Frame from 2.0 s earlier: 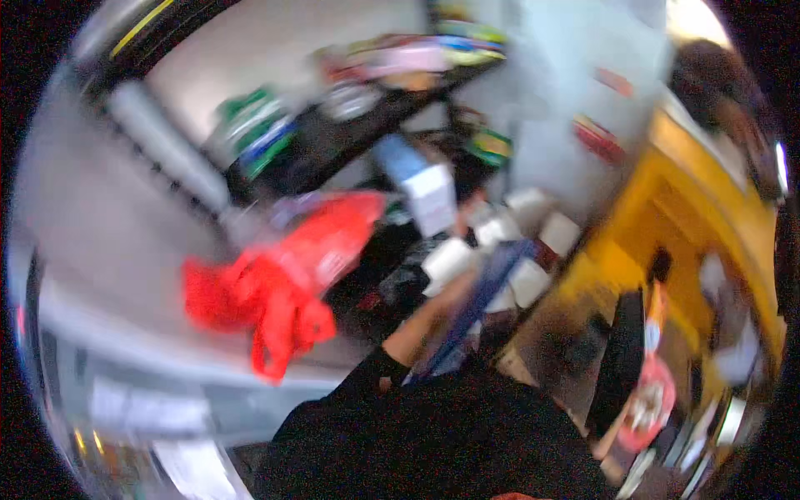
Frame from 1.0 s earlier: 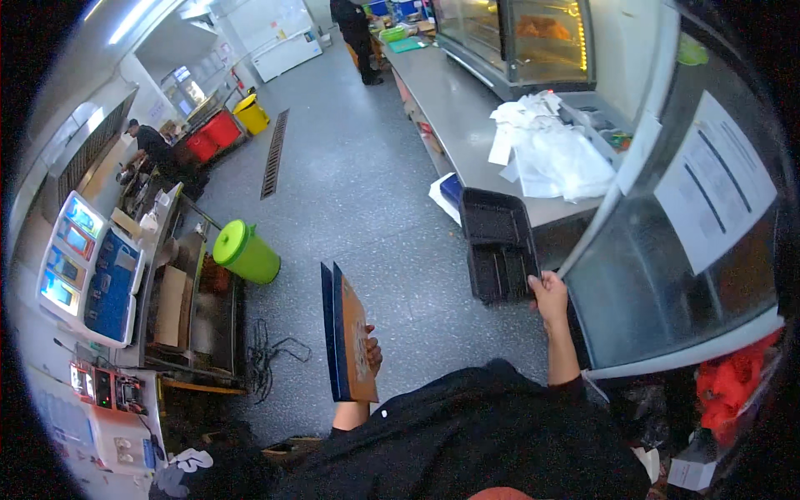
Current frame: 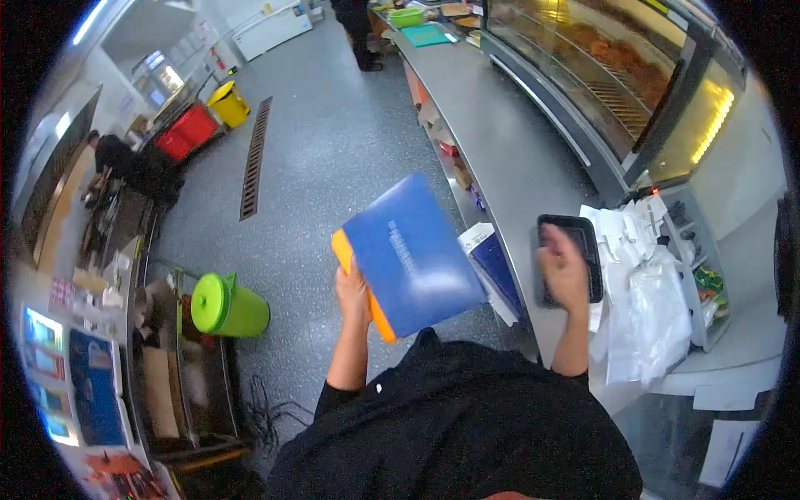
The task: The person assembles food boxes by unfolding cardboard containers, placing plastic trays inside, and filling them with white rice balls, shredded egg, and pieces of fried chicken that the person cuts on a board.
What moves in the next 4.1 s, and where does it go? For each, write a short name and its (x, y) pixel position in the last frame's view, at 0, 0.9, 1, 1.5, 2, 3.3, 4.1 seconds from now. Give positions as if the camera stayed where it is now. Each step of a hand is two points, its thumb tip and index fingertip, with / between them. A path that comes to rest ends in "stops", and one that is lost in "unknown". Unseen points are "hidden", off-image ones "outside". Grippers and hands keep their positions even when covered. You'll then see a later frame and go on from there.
blue and orange cardboard box: (447, 290) (501, 142) (501, 131) (499, 72) (476, 82) (484, 96) (473, 79)
blue and orange cardboard box: (408, 256) (535, 189) (538, 180) (538, 197) (538, 197) (538, 197) (532, 189)
left hand: (354, 258)/(360, 258) (500, 149)/(491, 136) (502, 143)/(495, 127) (481, 70)/(497, 61) (473, 72)/(472, 56) (462, 83)/(479, 73) (489, 131)/(495, 132)
right hand: (537, 254)/(554, 228) (556, 190)/(564, 190) (561, 176)/(570, 174) (475, 99)/(493, 79) (462, 113)/(462, 103) (481, 126)/(500, 126) (510, 176)/(532, 172)

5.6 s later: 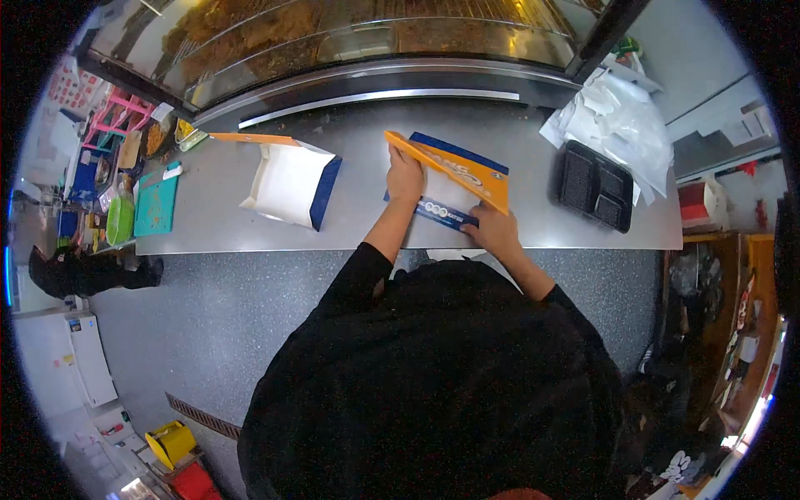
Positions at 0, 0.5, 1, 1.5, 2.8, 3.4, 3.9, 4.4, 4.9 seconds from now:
blue and orange cardboard box: (450, 181) (437, 149) (444, 148) (441, 144) (442, 146) (439, 146) (433, 98) (442, 122) (444, 131)
black plastic compartment tray: (595, 185) (595, 185) (595, 185) (595, 185) (586, 184) (587, 174) (425, 160) (455, 179) (448, 187)
left hand: (417, 159)/(395, 144) (384, 132)/(384, 113) (397, 161)/(387, 120) (388, 154)/(392, 120) (385, 164)/(385, 127) (385, 164)/(384, 126) (388, 162)/(381, 138) (386, 170)/(391, 135) (390, 157)/(389, 129)
right hand: (471, 224)/(474, 210) (475, 240)/(477, 235) (479, 222)/(488, 166) (491, 216)/(496, 166) (618, 202)/(630, 208) (626, 187)/(629, 194) (471, 160)/(482, 150) (505, 178)/(511, 152) (496, 188)/(506, 163)

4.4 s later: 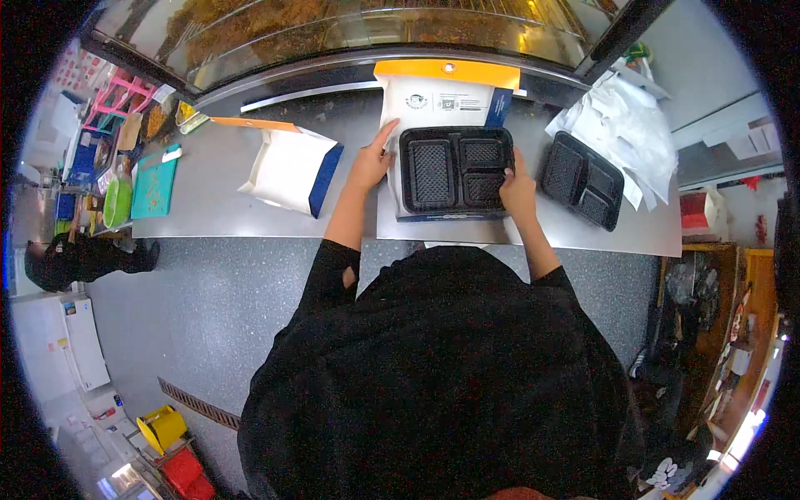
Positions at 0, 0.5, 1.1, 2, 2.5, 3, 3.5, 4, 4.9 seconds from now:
blue and orange cardboard box: (290, 165) (290, 165) (290, 165) (290, 165) (290, 164) (323, 120) (297, 125) (286, 129) (258, 129)
blue and orange cardboard box: (448, 112) (450, 121) (453, 121) (442, 100) (441, 101) (441, 101) (441, 101) (441, 101) (469, 110)
black plastic compartment tray: (458, 170) (451, 178) (460, 178) (452, 155) (448, 154) (448, 154) (448, 154) (448, 154) (467, 158)
black plastic compartment tray: (582, 180) (582, 180) (582, 180) (577, 178) (613, 205) (276, 187) (296, 166) (296, 172) (277, 168)
left hand: (389, 158)/(395, 123) (393, 145)/(394, 117) (405, 144)/(395, 111) (415, 141)/(400, 113) (254, 173)/(246, 175) (272, 162)/(274, 154) (256, 173)/(257, 156) (265, 172)/(257, 151) (394, 167)/(397, 155)
right hand: (508, 172)/(516, 147) (499, 182)/(511, 157) (507, 184)/(519, 154) (611, 191)/(619, 194) (591, 193)/(583, 185) (312, 156)/(320, 158) (339, 144)/(346, 146) (335, 160)/(339, 140) (505, 146)/(518, 142)

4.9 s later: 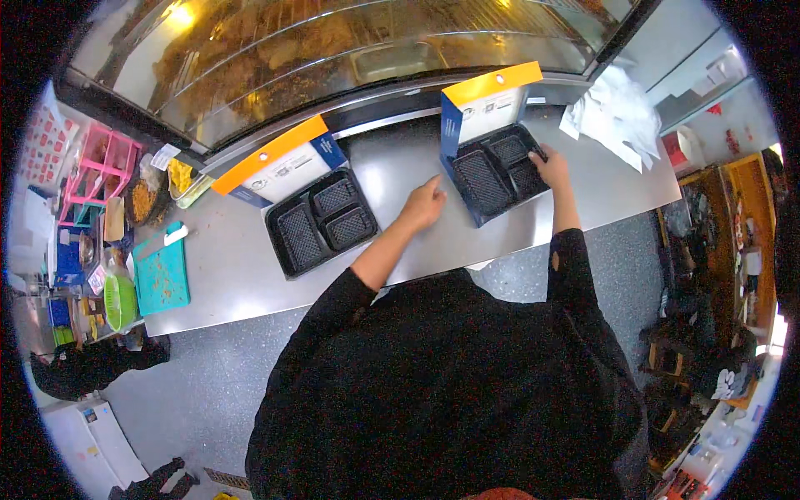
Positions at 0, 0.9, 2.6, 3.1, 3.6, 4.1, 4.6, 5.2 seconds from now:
blue and orange cardboard box: (490, 125) (494, 118) (444, 123) (443, 120) (433, 127) stops
black plastic compartment tray: (502, 171) (499, 167) (456, 172) (448, 169) stops
left hand: (447, 195)/(443, 183) (461, 195)/(454, 167) (417, 199)/(406, 166) (386, 162)/(369, 145) unknown
right hand: (533, 152)/(540, 146) (540, 160)/(540, 155) (497, 167)/(493, 154) (490, 120)/(489, 113) unknown

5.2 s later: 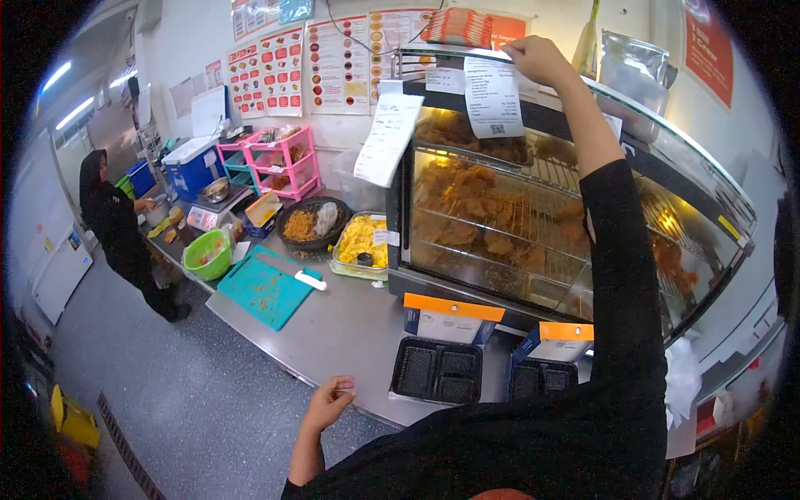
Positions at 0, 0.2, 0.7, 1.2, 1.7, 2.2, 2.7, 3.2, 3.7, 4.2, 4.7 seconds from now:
yellow bottle cap: hidden hidden hidden hidden hidden (209, 254) (209, 254) (210, 251) (194, 236) (168, 207) (167, 204)
left hand: (356, 397)/(355, 382) (350, 410)/(345, 397) (356, 455)/(348, 443) (226, 407)/(223, 394) (163, 345)/(162, 340) (132, 333)/(133, 334) (166, 245)/(171, 235) (178, 237)/(193, 222) stops
right hand: (503, 52)/(508, 55) (525, 38)/(526, 32) (333, 354)/(329, 337) (207, 265)/(204, 255) (159, 226)/(158, 223) (143, 271)/(139, 266) (179, 234)/(197, 222) (214, 255)/(222, 250) (195, 246)/(204, 239) (172, 218)/(178, 209) (167, 213)/(179, 209)

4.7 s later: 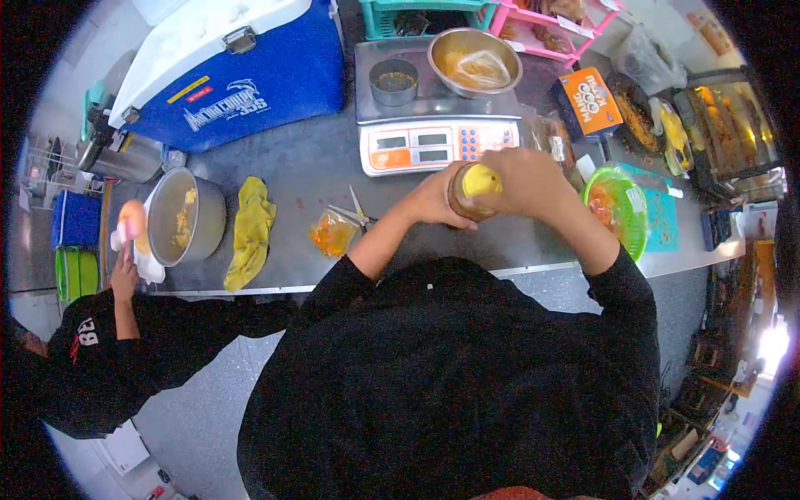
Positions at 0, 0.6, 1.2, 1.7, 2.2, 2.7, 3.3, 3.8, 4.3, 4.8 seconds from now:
brown sauce squeeze bottle: (466, 194) (468, 192) (445, 188) (316, 138) (349, 137) (339, 132) stops
yellow bottle cap: (481, 182) (481, 184) (449, 174) (314, 121) (358, 129) (323, 109) stops
white paper-wrapped rice ball: hidden hidden hidden outside (303, 16) outside (161, 101) (191, 184) (301, 186) (639, 314)
white paper-wrapped rice ball: hidden hidden hidden (251, 28) (251, 28) (251, 28) (251, 28) (251, 20) (596, 111) (598, 392)
left hand: (473, 228)/(476, 167) (474, 228)/(476, 168) (458, 220)/(443, 160) (342, 158)/(309, 122) (360, 157)/(338, 120) (294, 137)/(284, 109) (151, 109)/(159, 103) (191, 192)/(181, 180) (266, 198)/(288, 166) (636, 296)/(635, 293)
right hand: (473, 207)/(487, 166) (477, 208)/(481, 167) (458, 174)/(480, 116) (358, 4)/outside (310, 22)/(299, 13) (289, 10)/outside (257, 19)/(293, 19) (247, 34)/(277, 17) (530, 150)/(582, 76) (609, 394)/(600, 376)

